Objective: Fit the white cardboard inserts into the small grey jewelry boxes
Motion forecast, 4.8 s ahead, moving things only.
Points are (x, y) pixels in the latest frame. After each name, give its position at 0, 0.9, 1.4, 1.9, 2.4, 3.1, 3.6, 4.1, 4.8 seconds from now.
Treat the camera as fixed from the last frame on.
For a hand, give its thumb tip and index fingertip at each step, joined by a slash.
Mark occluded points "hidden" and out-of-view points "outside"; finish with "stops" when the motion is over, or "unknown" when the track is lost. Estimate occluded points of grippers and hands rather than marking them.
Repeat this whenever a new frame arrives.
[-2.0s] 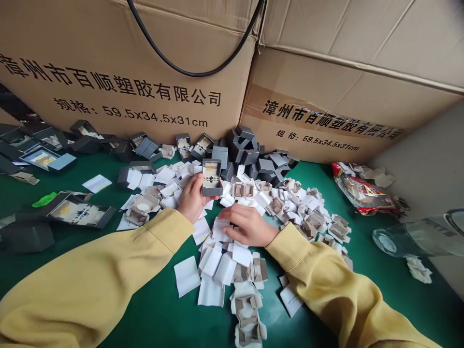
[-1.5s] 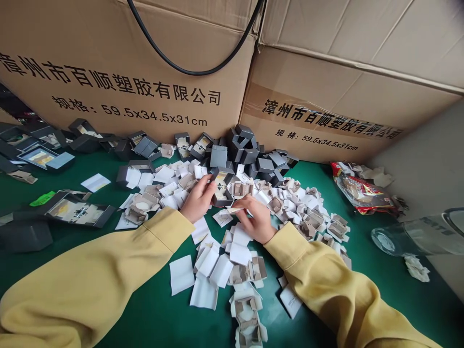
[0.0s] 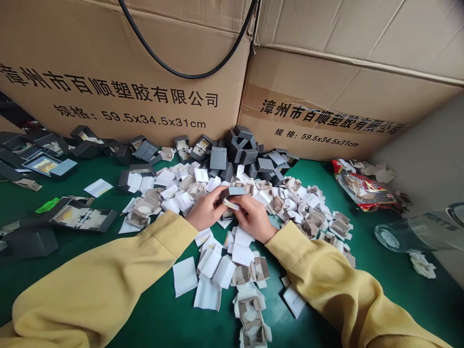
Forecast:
small grey hinged jewelry box: (232, 196) (227, 191) (228, 193) (224, 194) (224, 193) (235, 197) (233, 198) (227, 194) (221, 190)
white folded cardboard insert: (231, 204) hidden hidden hidden hidden hidden hidden (227, 194) (219, 189)
left hand: (227, 205)/(233, 190) (225, 197)/(226, 185) (226, 195)/(226, 187) (222, 196)/(224, 192) (222, 193)/(222, 192) (229, 204)/(233, 188) (232, 208)/(239, 188) (225, 194)/(228, 182) (216, 182)/(222, 175)
right hand: (237, 208)/(230, 205) (224, 217)/(220, 205) (224, 217)/(220, 206) (223, 219)/(219, 206) (222, 219)/(221, 198) (233, 205)/(232, 203) (235, 204)/(234, 204) (242, 200)/(235, 194) (241, 193)/(240, 185)

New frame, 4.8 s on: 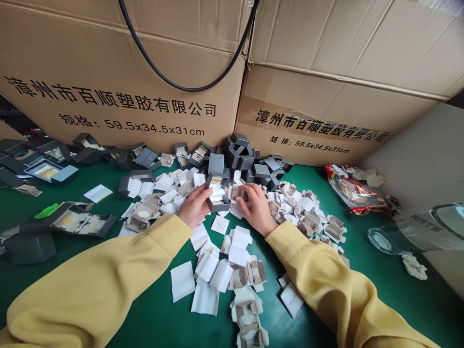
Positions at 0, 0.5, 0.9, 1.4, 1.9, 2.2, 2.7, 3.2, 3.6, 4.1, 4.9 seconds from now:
small grey hinged jewelry box: (219, 194) (218, 193) (219, 194) (221, 196) (219, 196) (217, 196) (217, 205) (222, 201) (227, 205) (228, 207) (228, 209)
white folded cardboard insert: (217, 194) (216, 194) (218, 195) (219, 197) (219, 196) (217, 196) (218, 205) (220, 199) (225, 202) (226, 207) (226, 210)
white cardboard lid liner: hidden hidden hidden hidden hidden hidden (238, 197) (239, 198) (239, 197) (231, 199) (229, 201)
left hand: (214, 187)/(220, 181) (212, 187)/(219, 179) (215, 189)/(221, 181) (217, 191)/(223, 185) (215, 190)/(222, 183) (214, 188)/(223, 183) (224, 197)/(229, 193) (215, 190)/(228, 187) (220, 194)/(228, 194) (224, 196)/(229, 197) (225, 197)/(231, 198)
right hand: (239, 198)/(237, 190) (244, 197)/(236, 195) (230, 208)/(228, 203) (222, 218)/(228, 207) (229, 213)/(228, 206) (226, 213)/(227, 201) (239, 198)/(236, 194) (244, 198)/(240, 198) (245, 197)/(241, 197) (239, 200)/(236, 200) (238, 201)/(235, 198)

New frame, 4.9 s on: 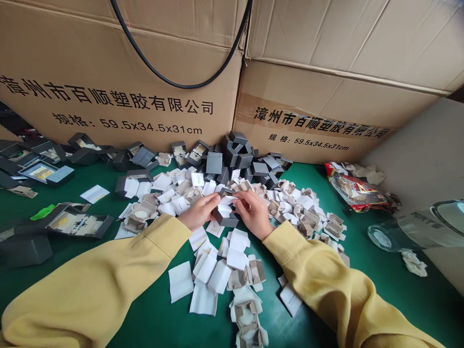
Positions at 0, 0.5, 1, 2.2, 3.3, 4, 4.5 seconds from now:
small grey hinged jewelry box: (226, 209) (225, 212) (217, 205) (209, 203) (210, 204) (214, 203) (214, 204)
white folded cardboard insert: (224, 210) (226, 218) (216, 209) (207, 207) (210, 208) (215, 204) hidden
white cardboard lid liner: (228, 200) (227, 205) (219, 196) (210, 191) (213, 192) (213, 194) hidden
left hand: (223, 196)/(229, 197) (228, 210)/(235, 202) (221, 198)/(230, 194) (213, 192)/(220, 188) (218, 195)/(226, 192) (218, 193)/(224, 186) (221, 198)/(223, 192)
right hand: (237, 200)/(234, 197) (234, 204)/(237, 198) (234, 202)/(237, 195) (232, 204)/(236, 184) (231, 208)/(227, 189) (236, 201)/(237, 187) (231, 209)/(233, 192)

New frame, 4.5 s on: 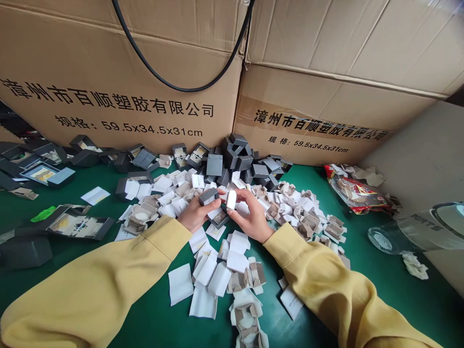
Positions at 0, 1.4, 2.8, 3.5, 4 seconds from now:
white folded cardboard insert: (231, 199) (223, 206) (213, 201) stops
left hand: (221, 200)/(223, 194) (221, 203)/(220, 197) (211, 191)/(214, 195) stops
right hand: (231, 211)/(233, 194) (224, 216)/(223, 200) (225, 219)/(216, 210) stops

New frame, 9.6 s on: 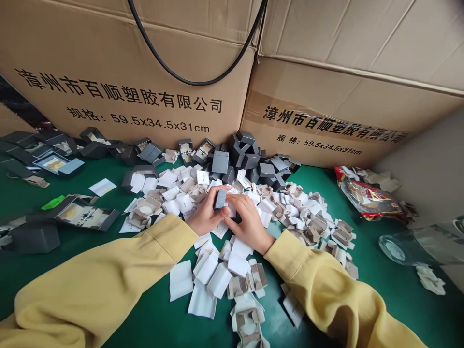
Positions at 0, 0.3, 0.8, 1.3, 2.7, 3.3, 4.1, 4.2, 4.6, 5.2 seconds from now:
left hand: (228, 209)/(228, 192) (227, 208)/(229, 192) (230, 212)/(232, 195) (228, 208)/(227, 198) (228, 203)/(227, 198) (231, 208)/(227, 193) (234, 214)/(227, 196) (233, 213)/(227, 195) (227, 206)/(227, 192) (221, 202)/(224, 196)
right hand: (223, 217)/(223, 201) (226, 216)/(222, 205) (224, 219)/(223, 215) (222, 223)/(224, 220) (223, 221)/(223, 221) (226, 214)/(224, 204) (223, 217)/(223, 213) (224, 216)/(223, 207) (223, 217)/(226, 197) (230, 211)/(231, 194)

